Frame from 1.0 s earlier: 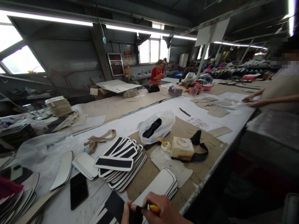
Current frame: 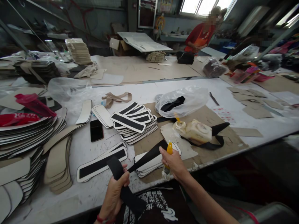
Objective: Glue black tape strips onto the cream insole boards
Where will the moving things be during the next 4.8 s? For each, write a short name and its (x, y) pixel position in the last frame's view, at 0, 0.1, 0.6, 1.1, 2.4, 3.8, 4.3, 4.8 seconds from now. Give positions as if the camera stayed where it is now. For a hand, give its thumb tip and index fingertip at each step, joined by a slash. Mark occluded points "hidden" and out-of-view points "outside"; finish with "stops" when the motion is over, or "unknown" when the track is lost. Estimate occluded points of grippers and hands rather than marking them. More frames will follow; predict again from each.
yellow-handled glue brush: (169, 154) (170, 154) (182, 164) (186, 158) (176, 150) stops
black tape strip: (149, 156) (149, 156) (158, 166) (160, 160) (155, 155) stops
bunch of black tape strips: (121, 182) (122, 178) (130, 171) (131, 164) (131, 159) stops
left hand: (127, 170)/(126, 165) (132, 172)/(129, 168) (139, 171)/(135, 178) (140, 164)/(137, 173) (140, 160)/(137, 165) stops
right hand: (160, 147)/(167, 154) (161, 147)/(168, 155) (172, 160)/(180, 167) (176, 155)/(182, 161) (172, 149)/(175, 153) stops

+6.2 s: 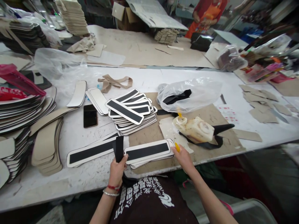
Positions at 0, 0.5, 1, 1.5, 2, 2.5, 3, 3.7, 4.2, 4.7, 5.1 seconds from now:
yellow-handled glue brush: (178, 149) (178, 149) (177, 152) (176, 150) (175, 152) (174, 154) (173, 154) (172, 155) (171, 155) (173, 154) (177, 155)
black tape strip: (147, 151) (144, 153) (142, 155) (142, 157) (144, 157) (141, 159) (140, 160) (140, 163) (140, 164) (142, 162) (145, 160)
bunch of black tape strips: (120, 151) (109, 154) (109, 153) (109, 155) (110, 156) (107, 156) (107, 156) (110, 158) (111, 158) (112, 157) (112, 156)
cream insole board: (148, 151) (144, 153) (142, 155) (142, 157) (143, 158) (141, 160) (140, 160) (141, 163) (140, 165) (143, 162) (145, 160)
left hand: (128, 155)/(124, 159) (120, 157)/(116, 162) (120, 156)/(118, 155) (120, 158)/(119, 158) (121, 159)/(121, 157) (119, 159)/(119, 157) (120, 160)/(120, 158) (122, 162)/(122, 159) (123, 164)/(123, 161) (123, 162)/(123, 159) (122, 161)/(123, 157)
right hand: (173, 147)/(174, 150) (170, 147)/(173, 152) (167, 151)/(173, 155) (166, 149)/(172, 155) (165, 151)/(167, 153) (164, 153)/(166, 156) (163, 153)/(168, 158) (164, 153)/(166, 156) (163, 154)/(167, 159) (165, 154)/(167, 157) (168, 153)/(167, 156)

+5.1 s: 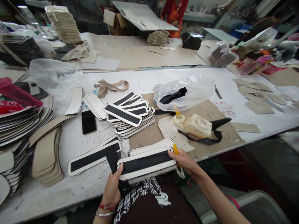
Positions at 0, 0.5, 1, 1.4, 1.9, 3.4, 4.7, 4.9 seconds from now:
yellow-handled glue brush: (177, 154) (178, 152) (179, 151) (180, 148) (157, 156) (171, 140) (150, 155) (146, 159)
black tape strip: (146, 162) (148, 159) (149, 159) (151, 156) (145, 156) (142, 141) (129, 148) (129, 148)
bunch of black tape strips: (113, 160) (115, 158) (117, 158) (120, 157) (123, 153) (129, 154) (122, 157) (123, 158)
cream insole board: (146, 162) (148, 159) (149, 159) (151, 156) (148, 157) (141, 142) (128, 148) (128, 149)
left hand: (124, 164)/(124, 160) (126, 162)/(125, 157) (128, 162)/(128, 157) (131, 161)/(131, 156) (134, 158)/(133, 155) (132, 146)/(133, 150) (127, 147)/(124, 141) (130, 149)/(126, 143)
right hand: (168, 152)/(167, 155) (169, 148)/(167, 150) (170, 149)/(169, 151) (172, 143)/(171, 148) (153, 152)/(152, 152) (159, 139)/(160, 142) (148, 146)/(142, 137) (142, 148)/(137, 143)

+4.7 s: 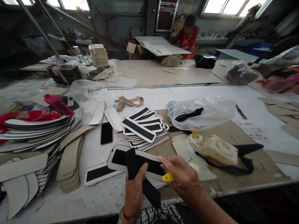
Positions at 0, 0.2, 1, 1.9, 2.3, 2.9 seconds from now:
yellow-handled glue brush: (169, 177) (165, 181) (165, 173) (209, 197) (208, 181) (207, 160)
black tape strip: (147, 166) (148, 166) (148, 170) (152, 171) (166, 175) (177, 168)
bunch of black tape strips: (139, 174) (141, 175) (145, 178) (140, 175) (133, 171) (142, 179)
cream insole board: (146, 166) (147, 167) (147, 170) (151, 171) (166, 175) (177, 169)
left hand: (146, 164)/(141, 158) (148, 167)/(143, 160) (151, 172)/(145, 167) (151, 169)/(143, 159) (141, 163)/(139, 170) (152, 173)/(147, 176)
right hand: (167, 167)/(161, 157) (161, 168)/(156, 162) (162, 165)/(160, 168) (195, 191)/(191, 186) unknown

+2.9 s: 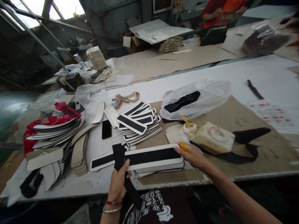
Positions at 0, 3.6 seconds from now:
yellow-handled glue brush: (184, 147) (156, 126)
black tape strip: (154, 156) (130, 122)
bunch of black tape strips: (121, 165) (106, 130)
cream insole board: (154, 156) (130, 123)
left hand: (130, 160)/(128, 163) (112, 125)/(111, 131)
right hand: (175, 147)/(176, 153) (151, 114)/(151, 121)

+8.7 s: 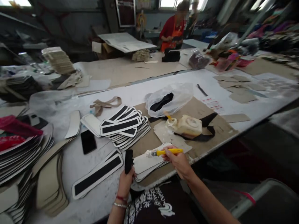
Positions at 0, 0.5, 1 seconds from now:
yellow-handled glue brush: (164, 152) (153, 161) (174, 152)
right hand: (165, 148)/(164, 149) (150, 158)/(152, 159) (171, 151)/(171, 152)

